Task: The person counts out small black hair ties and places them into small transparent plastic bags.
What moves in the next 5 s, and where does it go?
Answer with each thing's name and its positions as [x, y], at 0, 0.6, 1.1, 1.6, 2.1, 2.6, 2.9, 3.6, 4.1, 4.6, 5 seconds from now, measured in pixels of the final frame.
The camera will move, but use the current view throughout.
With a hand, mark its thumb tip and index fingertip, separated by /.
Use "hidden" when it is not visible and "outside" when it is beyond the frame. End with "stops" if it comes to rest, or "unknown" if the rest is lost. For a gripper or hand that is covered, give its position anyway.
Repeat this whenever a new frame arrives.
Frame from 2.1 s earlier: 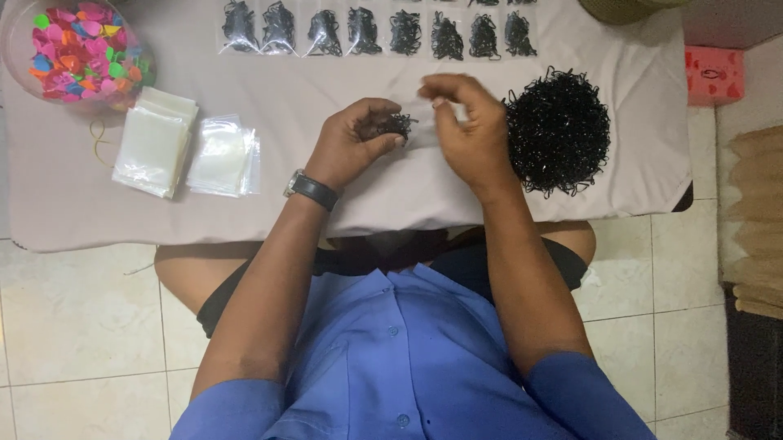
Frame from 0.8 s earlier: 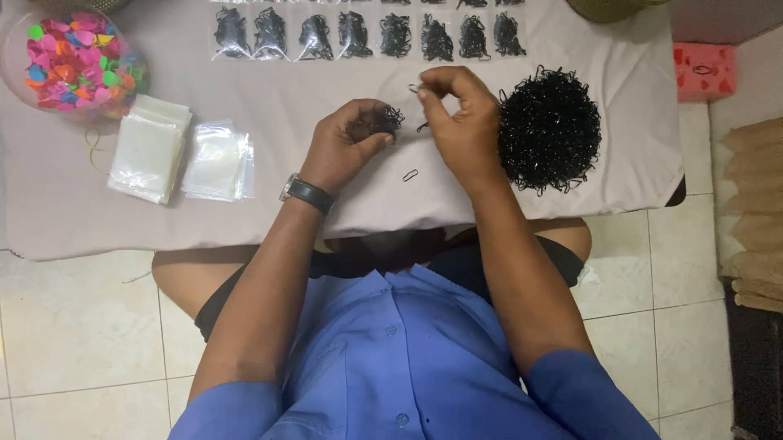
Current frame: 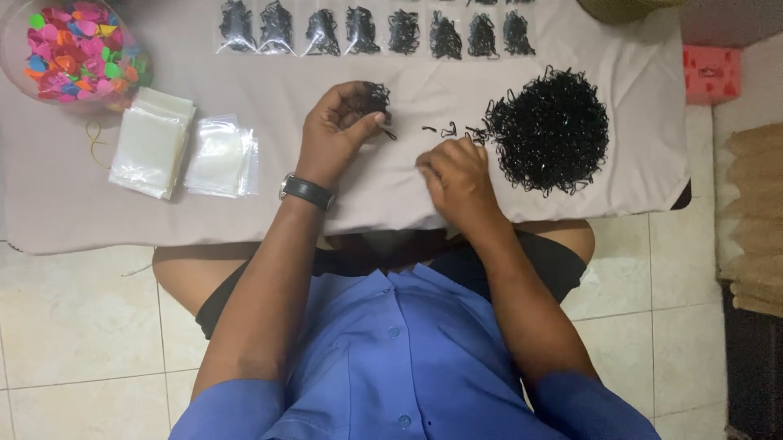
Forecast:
small clear plastic bag of black hair ties: [369, 103] [363, 98] [379, 110] [391, 123] [392, 123] [388, 125] [395, 128] stops
left hand: [385, 117]/[371, 87] [375, 112]/[363, 84] [388, 132]/[379, 94] [396, 141]/[399, 111] [398, 140]/[398, 104] [398, 135]/[398, 122] [402, 136]/[400, 125] [401, 135]/[397, 123] [402, 145]/[399, 111] [400, 148]/[403, 122] [401, 143]/[400, 118]
right hand: [423, 170]/[420, 166] [389, 167]/[398, 141] [491, 136]/[485, 131] [428, 92]/[428, 87] [417, 111]/[399, 93] [443, 102]/[440, 80] [415, 123]/[413, 96] [407, 132]/[412, 97] [491, 133]/[491, 115] [412, 113]/[410, 97] [427, 115]/[410, 100]

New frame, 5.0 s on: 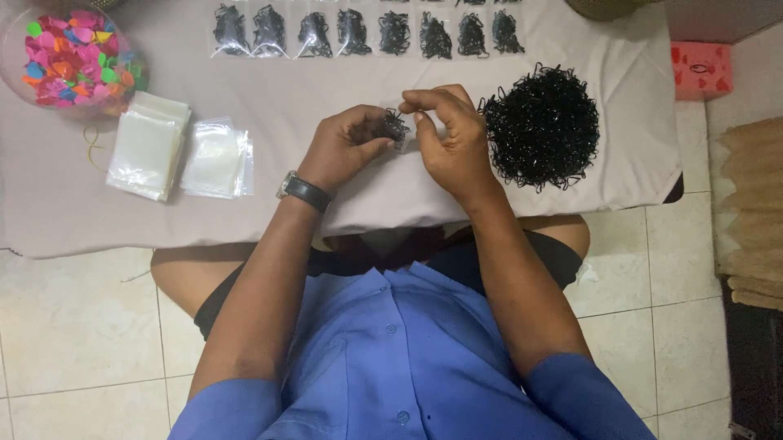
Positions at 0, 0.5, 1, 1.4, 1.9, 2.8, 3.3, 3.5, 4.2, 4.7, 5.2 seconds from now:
small clear plastic bag of black hair ties: [388, 128] [389, 124] [390, 125] [390, 123] [388, 123] [396, 130] [396, 130] [393, 129] [388, 127] [387, 132] [365, 109]
left hand: [395, 142]/[394, 117] [390, 136]/[387, 114] [387, 127]/[385, 118] [389, 133]/[386, 110] [395, 145]/[390, 112] [388, 123]/[392, 124] [391, 137]/[389, 131] [392, 140]/[387, 128] [389, 143]/[387, 111] [387, 147]/[392, 127] [378, 125]/[368, 106]
right hand: [419, 113]/[402, 98] [424, 107]/[419, 75] [399, 134]/[405, 96] [401, 137]/[407, 101] [399, 131]/[403, 103] [401, 126]/[400, 116] [398, 130]/[400, 125] [397, 130]/[399, 124] [476, 128]/[474, 114] [404, 108]/[399, 92] [431, 122]/[420, 107]

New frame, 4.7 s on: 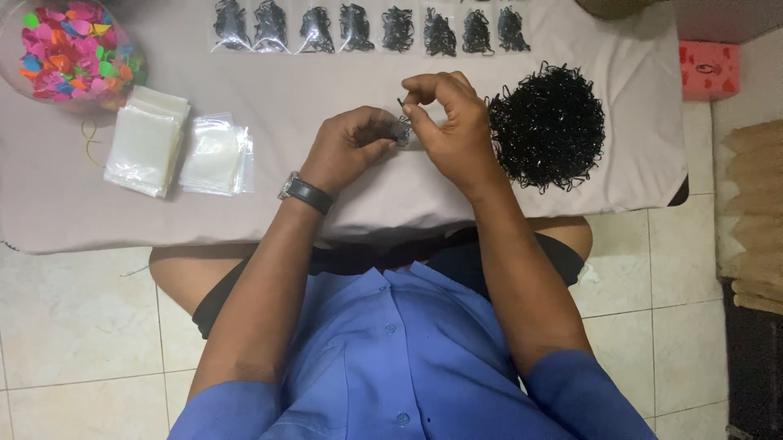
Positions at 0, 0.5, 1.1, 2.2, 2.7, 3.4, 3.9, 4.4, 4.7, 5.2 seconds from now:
small clear plastic bag of black hair ties: [391, 130] [370, 106] [371, 108] outside outside outside hidden hidden hidden hidden
left hand: [391, 145]/[397, 124] [383, 123]/[372, 102] [377, 120]/[375, 99] outside outside [448, 345]/[479, 318] [290, 236]/[287, 202] [230, 180]/[227, 173] [218, 172]/[218, 171] [222, 157]/[215, 148]
right hand: [409, 106]/[405, 89] [436, 120]/[426, 104] [412, 142]/[405, 131] [388, 166]/[389, 143] [390, 170]/[390, 149] [375, 182]/[375, 153] [448, 154]/[477, 126] [511, 134]/[512, 125] [531, 134]/[555, 114] [521, 131]/[535, 107]

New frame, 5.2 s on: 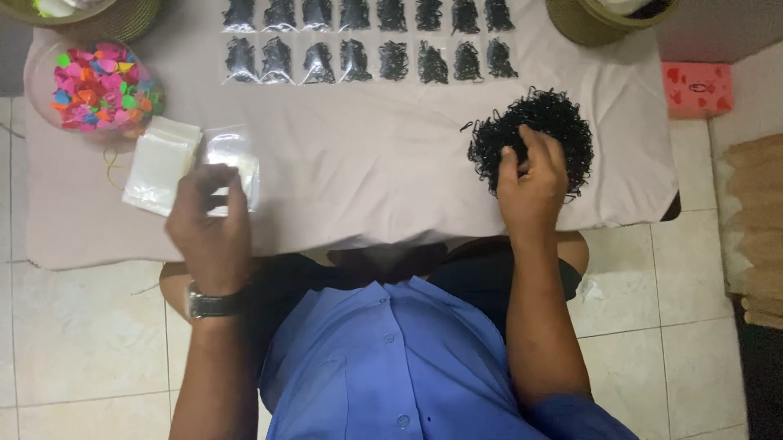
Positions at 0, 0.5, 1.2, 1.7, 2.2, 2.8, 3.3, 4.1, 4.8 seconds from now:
small clear plastic bag: [230, 177] [376, 190] [375, 198] [382, 193] [384, 193] [384, 192] [392, 200] [361, 169] [366, 154]
left hand: [233, 177]/[227, 169] [373, 182]/[371, 183] [365, 176]/[368, 181] [373, 181]/[372, 188] [379, 194]/[367, 172] [379, 201]/[366, 160] [397, 217]/[392, 161] [378, 172]/[370, 135] [384, 156]/[366, 121]
right hand: [509, 150]/[520, 128] [384, 174]/[381, 169] [378, 183]/[384, 197] [394, 179]/[400, 175] [398, 175]/[400, 179] [392, 189]/[394, 178] [391, 204]/[378, 194] [465, 163]/[467, 148] [486, 149]/[488, 142]

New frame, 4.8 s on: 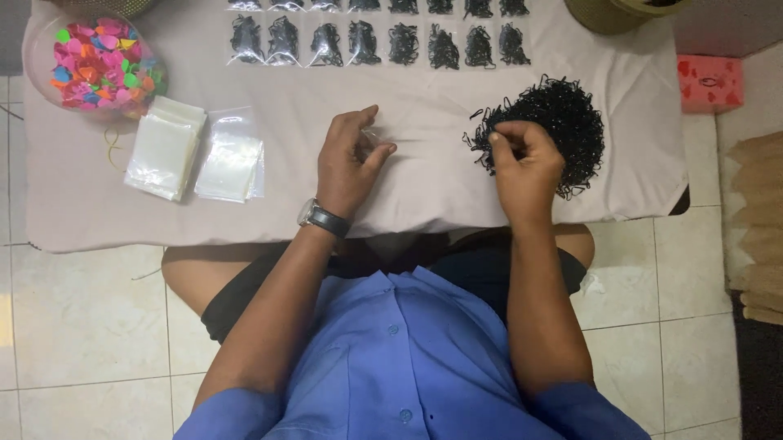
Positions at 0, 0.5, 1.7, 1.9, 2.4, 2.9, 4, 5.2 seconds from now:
small clear plastic bag: [372, 141] [372, 145] [369, 142] [368, 141] [367, 140] [368, 142] [370, 140] [388, 133]
left hand: [391, 143]/[373, 106] [394, 146]/[376, 108] [389, 142]/[369, 106] [389, 142]/[368, 106] [389, 142]/[367, 107] [388, 141]/[367, 106] [391, 143]/[370, 106] [408, 137]/[390, 99]
right hand: [495, 137]/[498, 130] [406, 114]/[403, 107] [406, 155]/[405, 143] [396, 170]/[397, 168] [400, 168]/[403, 164] [413, 157]/[415, 154] [471, 118]/[482, 104] [444, 111]/[442, 101]

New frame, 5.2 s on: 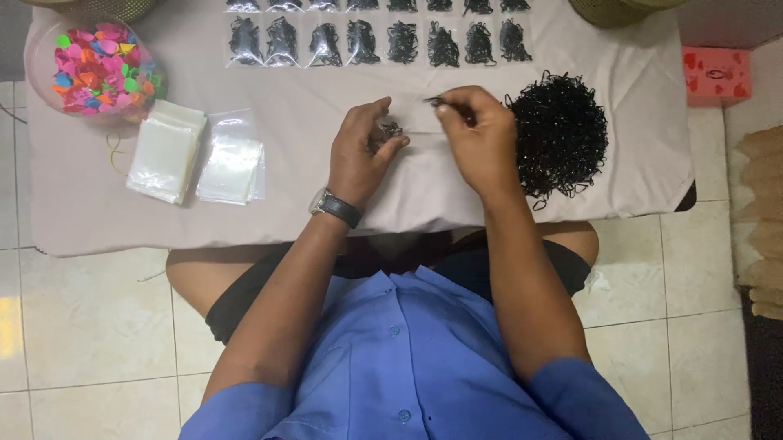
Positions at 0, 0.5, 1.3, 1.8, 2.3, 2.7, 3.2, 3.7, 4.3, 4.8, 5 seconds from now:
right hand: [442, 110]/[441, 100] [410, 106]/[408, 99] [461, 95]/[459, 89] [496, 117]/[496, 114] [426, 105]/[420, 96] [460, 91]/[457, 78] [511, 122]/[513, 119] [422, 103]/[419, 99] [446, 97]/[438, 85] [448, 144]/[449, 141] [463, 140]/[458, 132]

